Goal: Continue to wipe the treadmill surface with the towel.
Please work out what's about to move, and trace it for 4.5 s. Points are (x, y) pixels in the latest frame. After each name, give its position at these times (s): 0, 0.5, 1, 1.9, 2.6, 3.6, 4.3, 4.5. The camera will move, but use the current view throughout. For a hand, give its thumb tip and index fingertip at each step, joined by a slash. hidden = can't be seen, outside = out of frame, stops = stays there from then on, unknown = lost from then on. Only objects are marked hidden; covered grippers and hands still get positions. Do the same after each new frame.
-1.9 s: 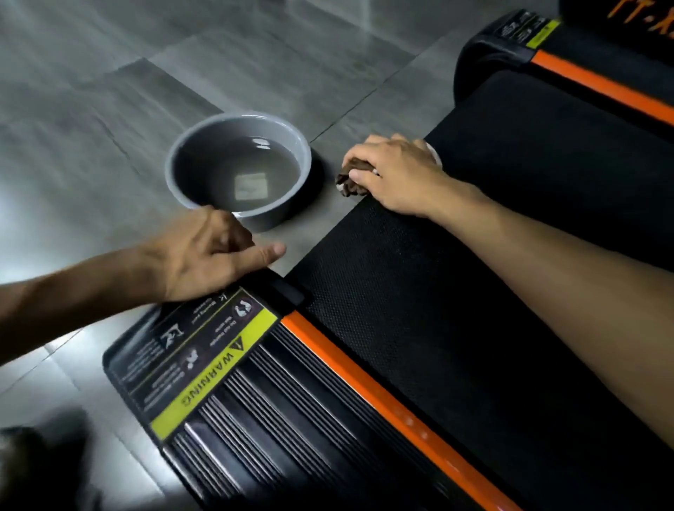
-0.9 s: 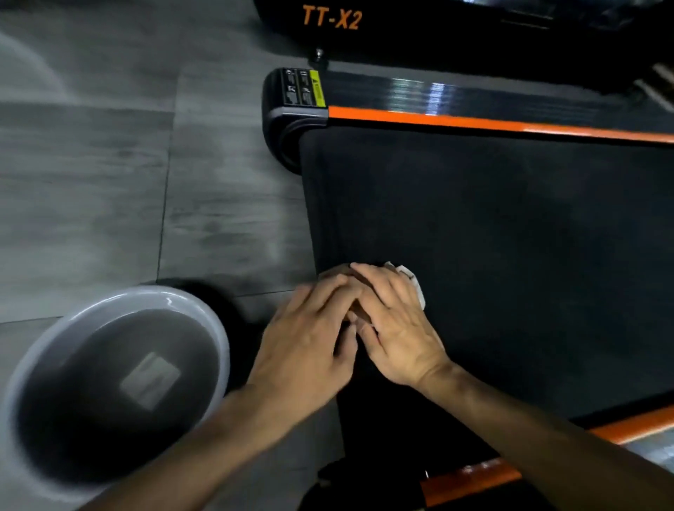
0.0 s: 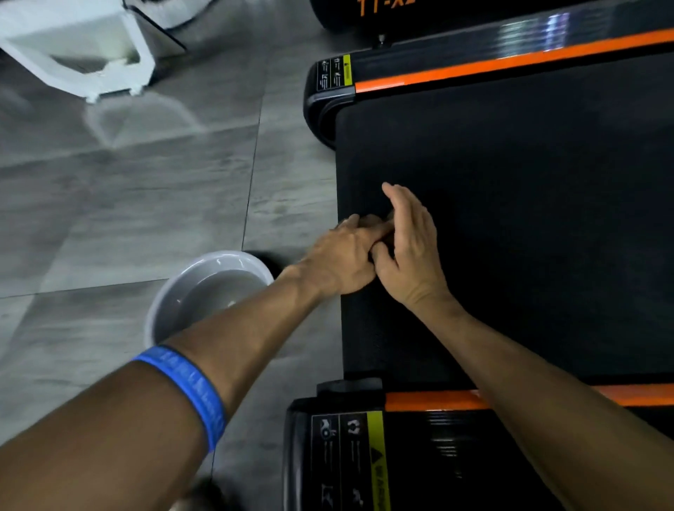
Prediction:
brown towel with white trim: (371, 232) (364, 226) (339, 152) (334, 141) (332, 146) (319, 236) (325, 275) (325, 290)
left hand: (374, 253)/(400, 220) (374, 247)/(386, 230) (347, 163)/(356, 152) (328, 158)/(334, 135) (325, 164)/(339, 142) (305, 269)/(320, 231) (300, 233)/(306, 224) (312, 238)/(321, 232)
right hand: (382, 244)/(385, 191) (374, 241)/(384, 187) (339, 193)/(359, 159) (330, 185)/(356, 167) (336, 183)/(358, 164) (315, 308)/(320, 262) (310, 372)/(317, 351) (326, 335)/(326, 320)

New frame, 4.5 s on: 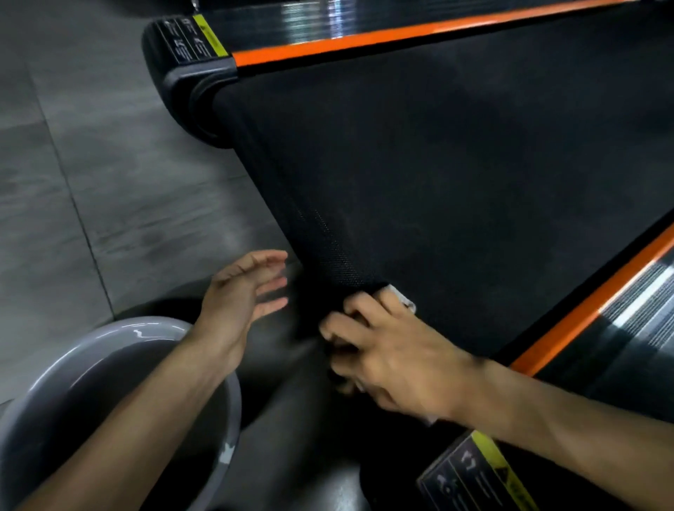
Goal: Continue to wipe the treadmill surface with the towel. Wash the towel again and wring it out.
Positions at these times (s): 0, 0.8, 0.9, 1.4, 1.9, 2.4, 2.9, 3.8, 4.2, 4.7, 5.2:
brown towel with white trim: (374, 327) (485, 241) (438, 284) (463, 323) (301, 241) (248, 253) (182, 401) (202, 415) stops
left hand: (275, 265)/(287, 254) (312, 257)/(326, 242) (318, 258)/(331, 242) (315, 269)/(315, 238) (240, 259)/(246, 236) (146, 291)/(146, 273) (22, 465)/(17, 435) outside outside outside outside
right hand: (357, 374)/(342, 357) (506, 263)/(486, 236) (484, 304)/(446, 266) (511, 339)/(453, 321) (265, 249)/(248, 242) (201, 259)/(201, 227) (141, 377)/(142, 381) (174, 370)/(164, 359) (163, 436)/(155, 422) (201, 444)/(222, 397) (210, 385)/(212, 368)

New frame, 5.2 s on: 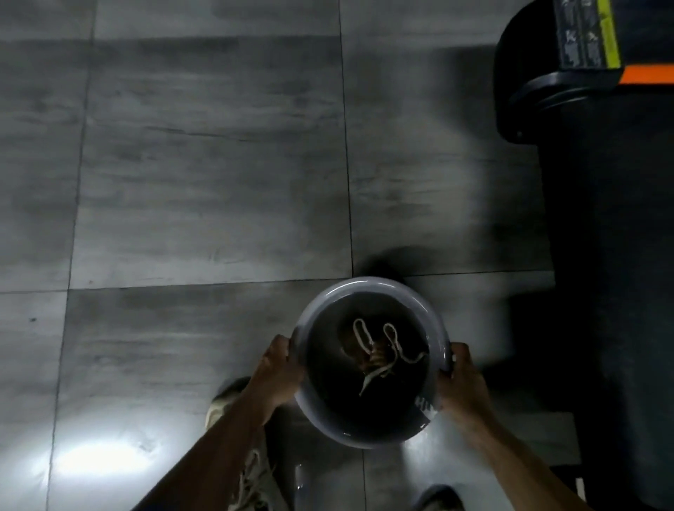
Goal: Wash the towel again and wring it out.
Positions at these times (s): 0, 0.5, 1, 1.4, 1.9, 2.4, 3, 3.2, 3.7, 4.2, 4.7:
brown towel with white trim: (379, 354) (379, 354) (379, 354) (379, 354) (379, 354) (379, 354) (379, 354) (379, 354) (379, 354) (379, 354) outside
gray plastic basin: (371, 361) (297, 336) hidden hidden hidden outside outside outside outside outside outside
left hand: (299, 356)/(295, 350) (138, 331)/(142, 317) unknown
right hand: (434, 362)/(439, 350) (433, 334)/(426, 304) unknown

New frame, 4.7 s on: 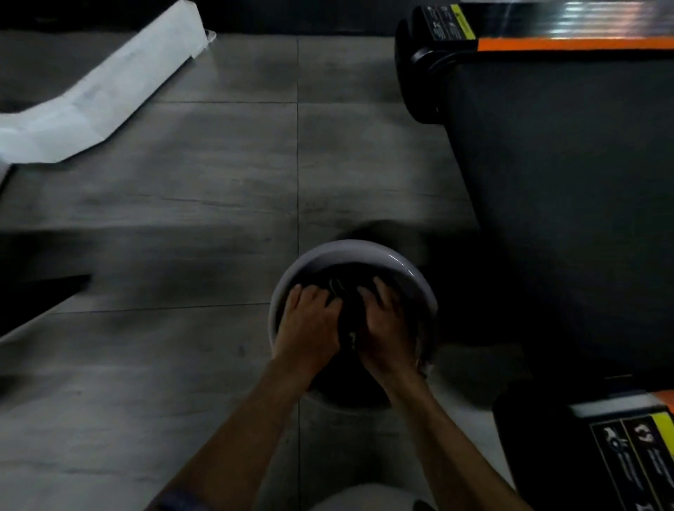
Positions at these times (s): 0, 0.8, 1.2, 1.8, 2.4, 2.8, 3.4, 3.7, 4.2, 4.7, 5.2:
brown towel with white trim: (349, 321) (359, 294) (345, 317) (329, 329) (209, 351) (162, 373) (142, 386) (165, 365) (180, 370) (147, 363) (175, 368)
left hand: (334, 320)/(337, 297) (343, 305)/(328, 298) (321, 315)/(307, 282) (297, 346)/(294, 311) (173, 383)/(172, 357) (137, 409)/(121, 367) (116, 378)/(148, 364) (138, 363)/(152, 353) (155, 379)/(156, 364) (139, 363)/(154, 351) (142, 379)/(155, 376)
right hand: (358, 316)/(365, 286) (369, 293)/(372, 278) (362, 323)/(358, 320) (351, 332)/(346, 304) (249, 360)/(231, 330) (203, 384)/(163, 340) (110, 367)/(125, 371) (164, 358)/(160, 341) (192, 359)/(175, 341) (119, 371)/(129, 349) (187, 354)/(184, 341)

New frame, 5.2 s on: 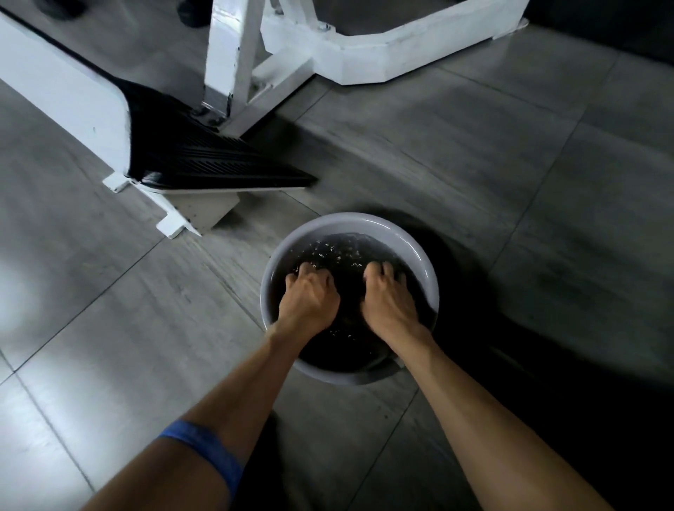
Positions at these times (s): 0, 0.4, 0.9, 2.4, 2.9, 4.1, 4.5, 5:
brown towel with white trim: (350, 290) (340, 293) (348, 281) (358, 259) (353, 276) (353, 283) (355, 287) (362, 296)
left hand: (327, 280)/(331, 284) (326, 255)/(340, 279) (333, 258)/(346, 269) (343, 262)/(343, 239) (356, 309)/(358, 290) (350, 302)/(345, 294) (355, 312)/(353, 302) (367, 289)/(390, 277)
right hand: (366, 287)/(367, 274) (345, 281)/(344, 275) (341, 265)/(353, 255) (384, 249)/(372, 253) (364, 246)/(369, 251) (357, 293)/(357, 274) (355, 306)/(357, 274) (351, 316)/(340, 300)

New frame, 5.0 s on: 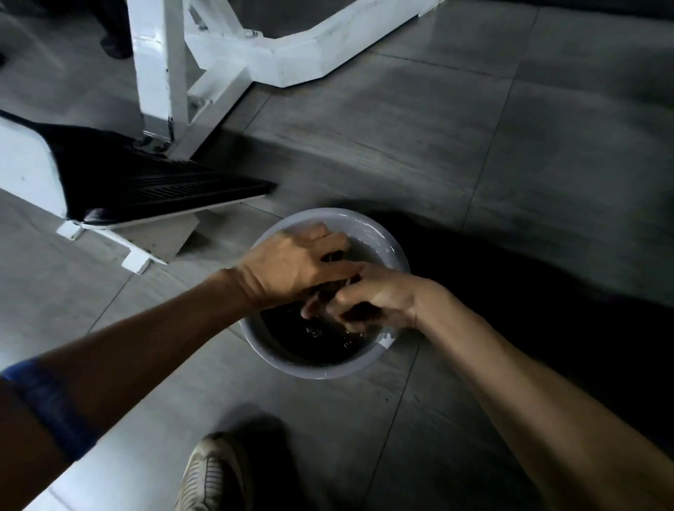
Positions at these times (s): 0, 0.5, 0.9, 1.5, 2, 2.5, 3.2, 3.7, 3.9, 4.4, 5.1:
brown towel with white trim: (332, 287) (336, 273) (320, 280) (538, 187) outside hidden hidden hidden outside outside outside
left hand: (335, 279)/(355, 263) (336, 289)/(340, 286) (331, 305)/(322, 300) (557, 177)/(572, 148) unknown
right hand: (324, 309)/(311, 296) (344, 258)/(337, 248) (335, 256)/(333, 257) (551, 165)/(581, 191) unknown

